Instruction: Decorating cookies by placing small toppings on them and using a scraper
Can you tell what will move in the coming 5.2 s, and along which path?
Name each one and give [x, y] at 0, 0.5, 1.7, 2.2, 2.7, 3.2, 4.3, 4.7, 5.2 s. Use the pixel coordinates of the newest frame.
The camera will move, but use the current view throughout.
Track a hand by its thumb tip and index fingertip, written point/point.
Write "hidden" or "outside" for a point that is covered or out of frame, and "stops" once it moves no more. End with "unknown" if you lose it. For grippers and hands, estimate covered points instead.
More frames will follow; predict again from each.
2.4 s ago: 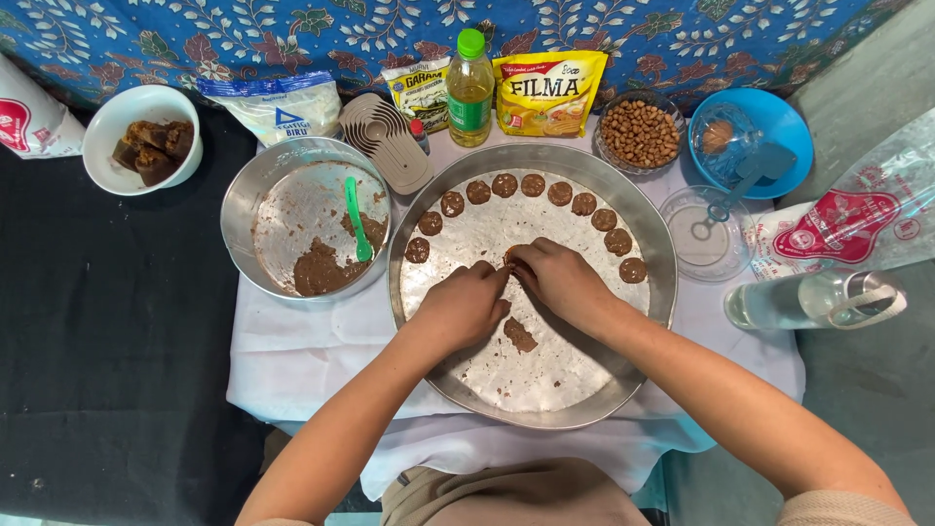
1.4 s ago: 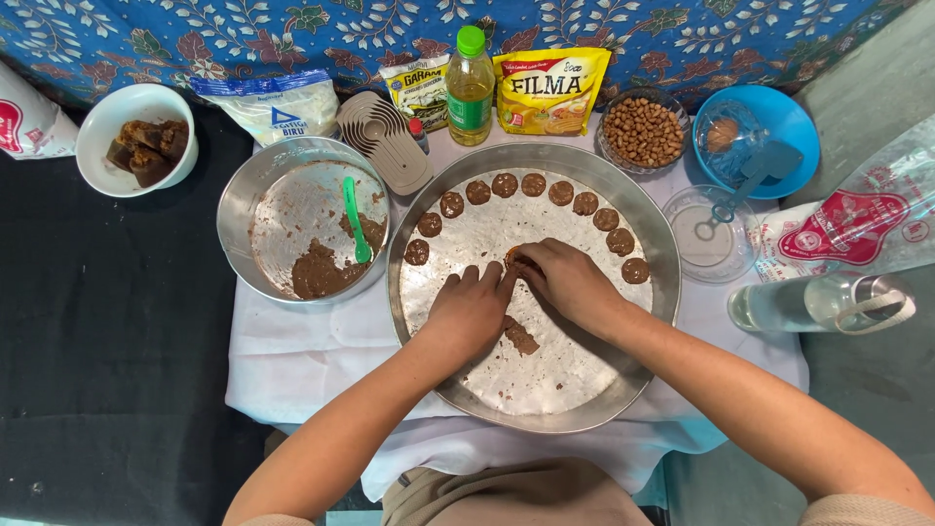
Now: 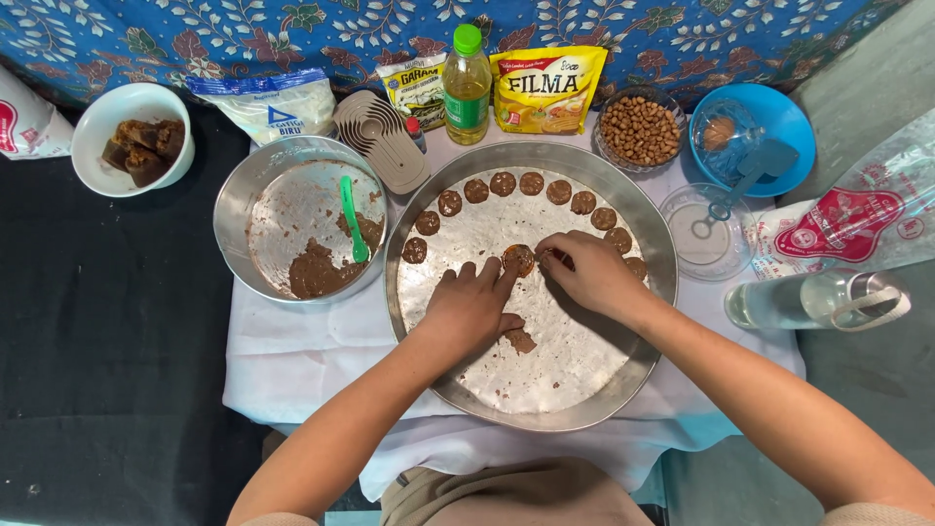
left hand: [520, 323]/[512, 268] [526, 306]/[509, 254] [519, 302]/[510, 253] [520, 321]/[516, 263] [512, 328]/[510, 269] [516, 320]/[512, 267] [512, 315]/[514, 261] [493, 296]/[499, 258] [505, 309]/[509, 262]
right hand: [547, 263]/[539, 252] [545, 277]/[531, 256] [552, 297]/[527, 245] [550, 296]/[527, 267] [548, 296]/[522, 256] [547, 306]/[524, 263] [558, 287]/[529, 260] [556, 290]/[524, 260] [549, 297]/[526, 269]

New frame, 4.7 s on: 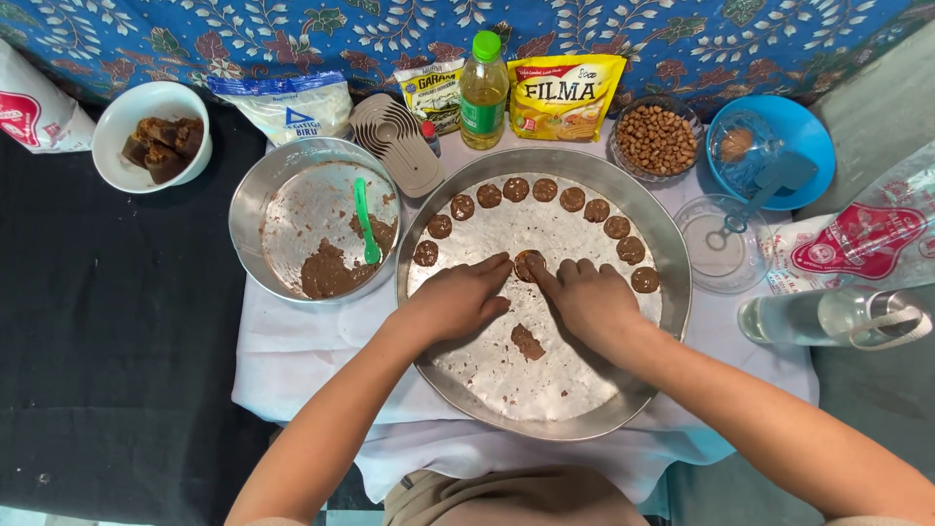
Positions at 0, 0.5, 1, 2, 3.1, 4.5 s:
right hand: [568, 298]/[536, 267] [561, 306]/[538, 277] [559, 309]/[536, 284] [565, 300]/[541, 266] [570, 309]/[539, 260] [564, 321]/[538, 276]

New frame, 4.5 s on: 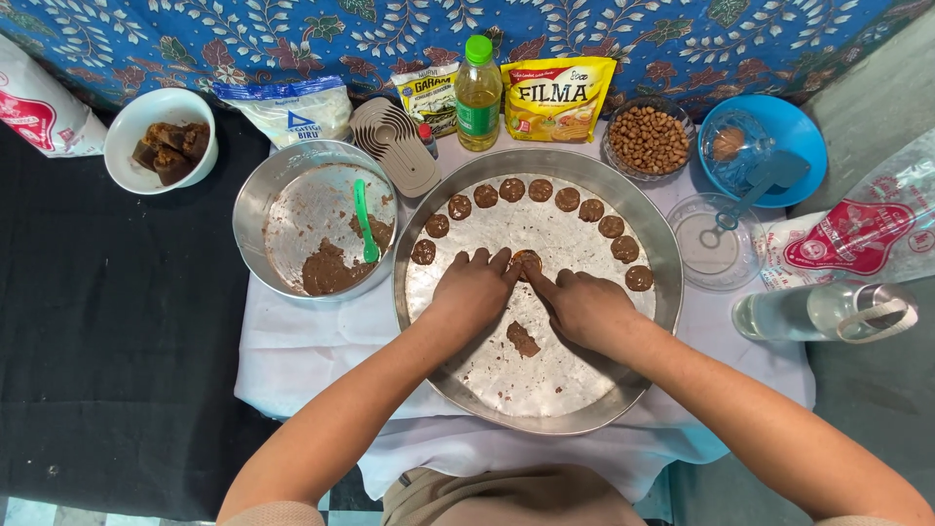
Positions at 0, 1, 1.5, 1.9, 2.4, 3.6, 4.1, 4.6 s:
left hand: [496, 286]/[514, 269] [530, 322]/[530, 264] [532, 300]/[526, 248] [529, 317]/[530, 262] [519, 318]/[528, 264] [512, 308]/[520, 259] [510, 313]/[528, 274] [506, 300]/[513, 252]
right hand: [556, 316]/[531, 272] [562, 291]/[539, 250] [576, 294]/[555, 251] [564, 315]/[540, 274] [567, 315]/[537, 280] [562, 315]/[534, 278] [568, 294]/[540, 263] [562, 289]/[534, 255]

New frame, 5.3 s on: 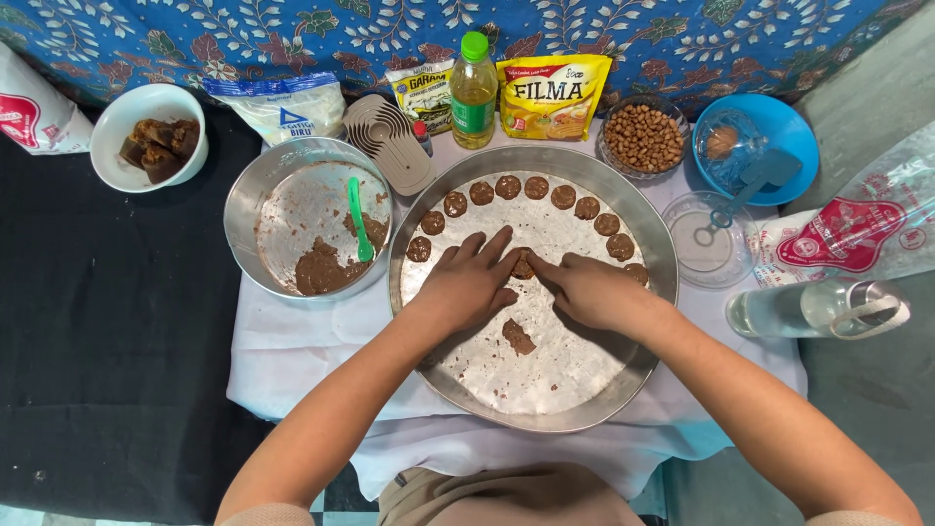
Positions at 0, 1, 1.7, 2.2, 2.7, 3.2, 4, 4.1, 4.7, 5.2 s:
left hand: [515, 297]/[516, 253] [539, 277]/[538, 269] [533, 253]/[532, 256] [517, 280]/[513, 272] [486, 289]/[513, 256] [482, 289]/[510, 254] [479, 311]/[511, 270] [480, 309]/[513, 268] [482, 298]/[508, 252] [476, 316]/[503, 270]
right hand: [560, 297]/[531, 259] [547, 279]/[543, 260] [535, 263]/[532, 250] [553, 282]/[539, 269] [548, 297]/[551, 264] [557, 303]/[540, 266] [569, 272]/[526, 253] [568, 272]/[523, 249] [544, 330]/[533, 254] [554, 293]/[525, 252]

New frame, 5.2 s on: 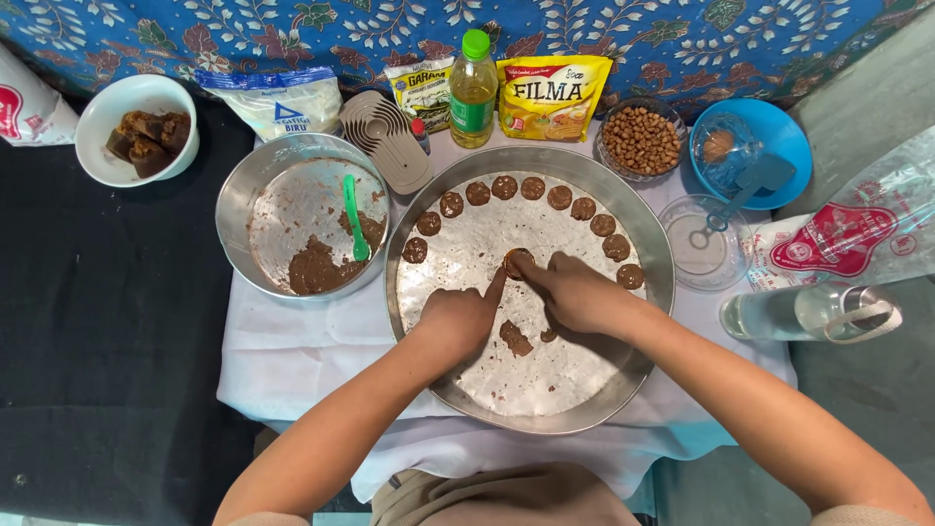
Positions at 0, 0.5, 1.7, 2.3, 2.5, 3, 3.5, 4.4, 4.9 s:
left hand: [471, 320]/[498, 275] [505, 339]/[499, 334] [512, 323]/[512, 271] [519, 338]/[513, 277] [519, 327]/[509, 276] [490, 313]/[491, 282] [487, 321]/[486, 288] [503, 328]/[502, 281] [516, 332]/[515, 271]
right hand: [548, 298]/[520, 257] [549, 296]/[519, 248] [557, 280]/[520, 255] [555, 285]/[517, 262] [543, 294]/[511, 257] [539, 299]/[508, 265] [542, 337]/[512, 262] [553, 285]/[516, 256] [556, 282]/[520, 258]

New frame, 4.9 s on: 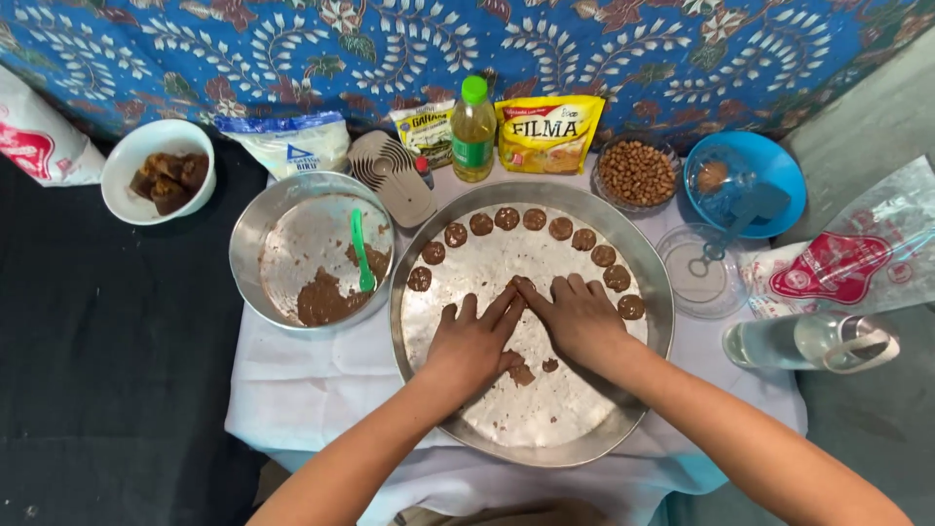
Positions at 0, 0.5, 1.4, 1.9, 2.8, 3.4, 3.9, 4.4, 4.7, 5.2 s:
left hand: [518, 360]/[516, 300] [525, 362]/[514, 302] [527, 361]/[515, 299] [516, 363]/[499, 309] [518, 363]/[505, 306] stops
right hand: [557, 310]/[521, 287] [566, 315]/[527, 279] [545, 366]/[528, 295] [550, 364]/[524, 297] [553, 318]/[508, 294] [556, 312]/[510, 301] [553, 310]/[509, 297] [556, 305]/[513, 291] stops

